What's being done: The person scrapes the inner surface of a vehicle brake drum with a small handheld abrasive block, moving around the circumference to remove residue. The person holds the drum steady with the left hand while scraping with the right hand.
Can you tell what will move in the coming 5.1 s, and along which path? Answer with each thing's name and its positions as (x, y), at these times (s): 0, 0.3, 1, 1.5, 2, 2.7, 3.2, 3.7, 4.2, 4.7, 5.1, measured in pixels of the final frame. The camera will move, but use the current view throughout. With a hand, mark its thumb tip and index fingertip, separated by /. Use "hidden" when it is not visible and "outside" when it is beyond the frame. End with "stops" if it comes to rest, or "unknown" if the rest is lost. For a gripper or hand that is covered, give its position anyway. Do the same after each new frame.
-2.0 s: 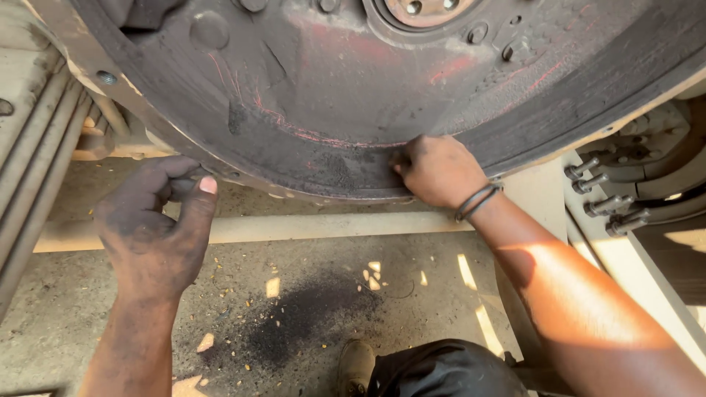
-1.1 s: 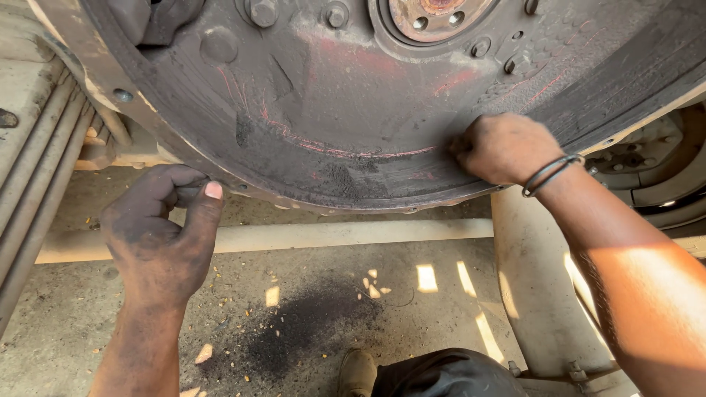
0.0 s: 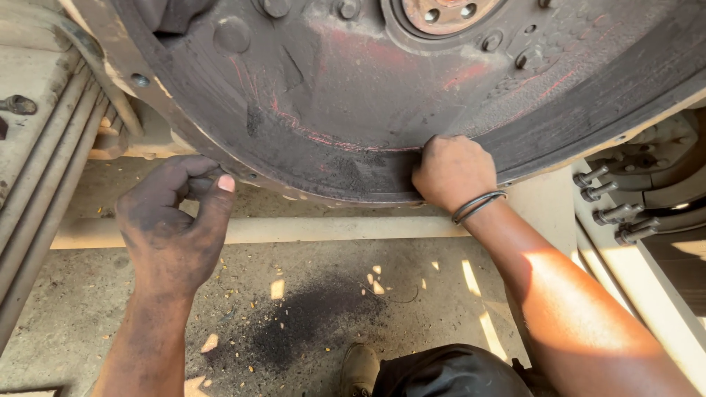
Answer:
small flat rusty metal scraper: hidden hidden hidden (379, 160) (390, 157) (397, 154) (355, 155) (361, 154) (362, 152) (354, 154) (347, 155)
right hand: (425, 167)/(436, 168) (443, 158)/(452, 164) (387, 169)/(396, 180) (381, 166)/(386, 171) (394, 161)/(398, 172) (400, 153)/(409, 168) (374, 160)/(375, 168) (383, 159)/(367, 151) (369, 169)/(370, 175) (380, 167)/(382, 176) (418, 165)/(422, 174)

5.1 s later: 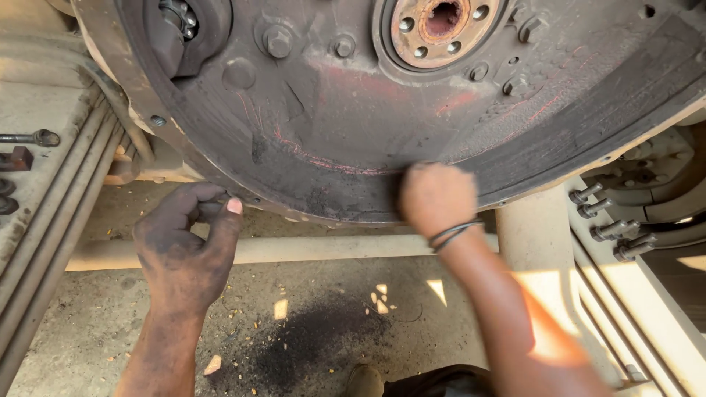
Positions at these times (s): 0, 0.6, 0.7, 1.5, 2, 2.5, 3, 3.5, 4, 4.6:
small flat rusty metal scraper: (349, 171) (338, 173) (324, 173) (322, 198) (359, 206) (416, 203) (424, 199) (414, 206) (388, 205) (363, 206)
right hand: (417, 178)/(421, 186) (348, 180)/(351, 180) (331, 181)/(337, 189) (331, 198)/(334, 209) (367, 206)/(373, 220) (425, 206)/(433, 214) (423, 193)/(434, 207) (413, 205)/(420, 220) (392, 204)/(388, 210) (368, 206)/(365, 215)

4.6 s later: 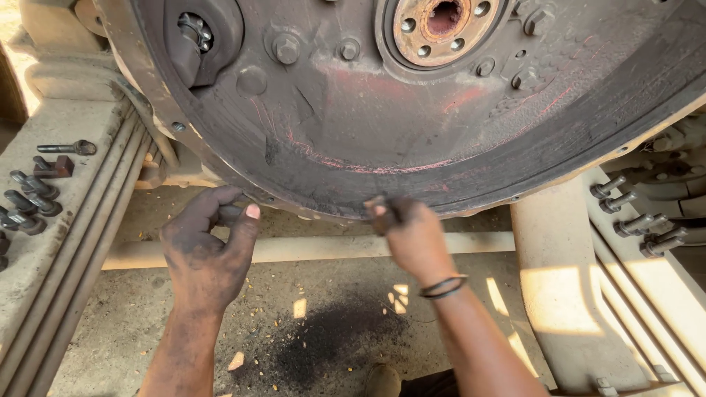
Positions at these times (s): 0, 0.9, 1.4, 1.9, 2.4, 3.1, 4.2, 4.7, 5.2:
small flat rusty metal scraper: (375, 205) (402, 203) (343, 198) (320, 183) (378, 161) (385, 184) (357, 202) (370, 199) (352, 199)
left hand: (255, 207)/(243, 192) (256, 207)/(243, 190) (251, 205)/(248, 196) (232, 204)/(239, 183) (230, 208)/(240, 191) (233, 209)/(245, 196) (236, 210)/(240, 194) stops
right hand: (380, 205)/(377, 213) (389, 197)/(396, 215) (348, 193)/(349, 211) (313, 182)/(318, 194) (386, 168)/(386, 171) (396, 178)/(402, 181) (380, 197)/(361, 199) (381, 191)/(373, 193) (384, 199)/(365, 198)

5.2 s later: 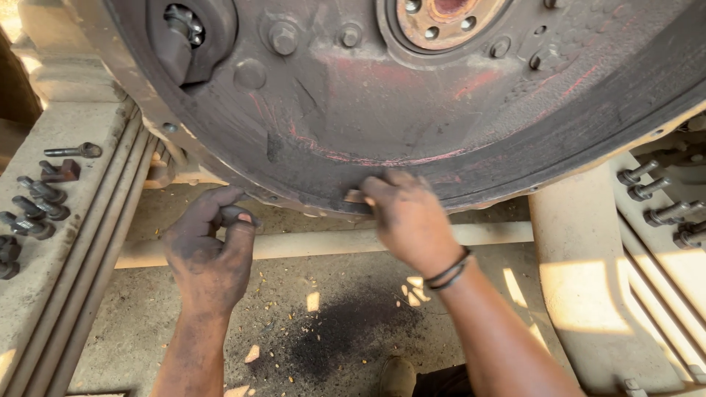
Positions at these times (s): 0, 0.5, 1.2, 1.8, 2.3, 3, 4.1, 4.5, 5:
small flat rusty metal scraper: (355, 196) (347, 175) (362, 172) (331, 192) (339, 192) (311, 182) (283, 160) (245, 122) (246, 153)
right hand: (388, 195)/(369, 194) (360, 182)/(351, 181) (370, 179)/(359, 179) (347, 192)/(339, 186) (361, 192)/(350, 188) (329, 190)/(320, 182) (294, 168)/(292, 163) (258, 124)/(249, 119) (250, 152)/(253, 158)

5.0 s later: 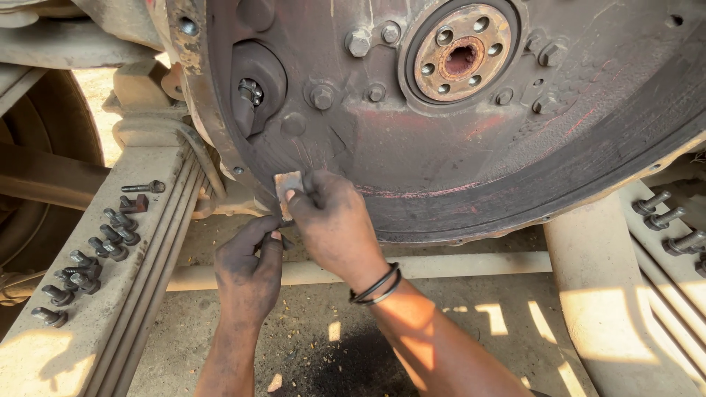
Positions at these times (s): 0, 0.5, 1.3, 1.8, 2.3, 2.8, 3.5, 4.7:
small flat rusty metal scraper: (289, 191) (257, 141) (251, 113) hidden hidden hidden hidden (219, 62)
left hand: (275, 233)/(284, 221) (272, 237)/(285, 221) (230, 237)/(234, 206) (216, 244)/(207, 198) (217, 242)/(208, 202) (233, 240)/(226, 199) (228, 240)/(223, 199) (225, 240)/(223, 202)
right hand: (293, 190)/(294, 194) (259, 136)/(267, 147) (244, 98)/(233, 104) outside outside unknown

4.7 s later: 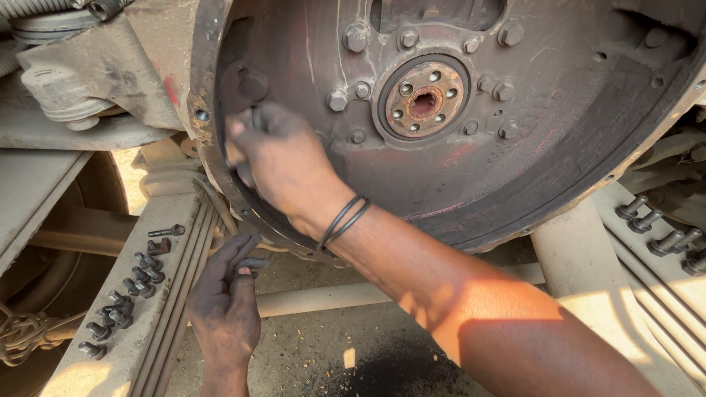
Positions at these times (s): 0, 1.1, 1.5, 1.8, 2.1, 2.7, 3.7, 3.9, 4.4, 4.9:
small flat rusty metal scraper: (237, 127) (388, 204) (330, 225) (326, 246) (388, 231) (378, 235) (423, 110) (422, 100) (424, 108) (439, 116)
right hand: (242, 140)/(239, 151) (393, 209)/(391, 206) (340, 228)/(344, 225) (340, 242)/(335, 241) (393, 233)/(393, 230) (391, 243)/(395, 242) (446, 132)/(444, 117) (437, 126)/(448, 122) (428, 106)/(420, 109) (443, 133)/(450, 133)

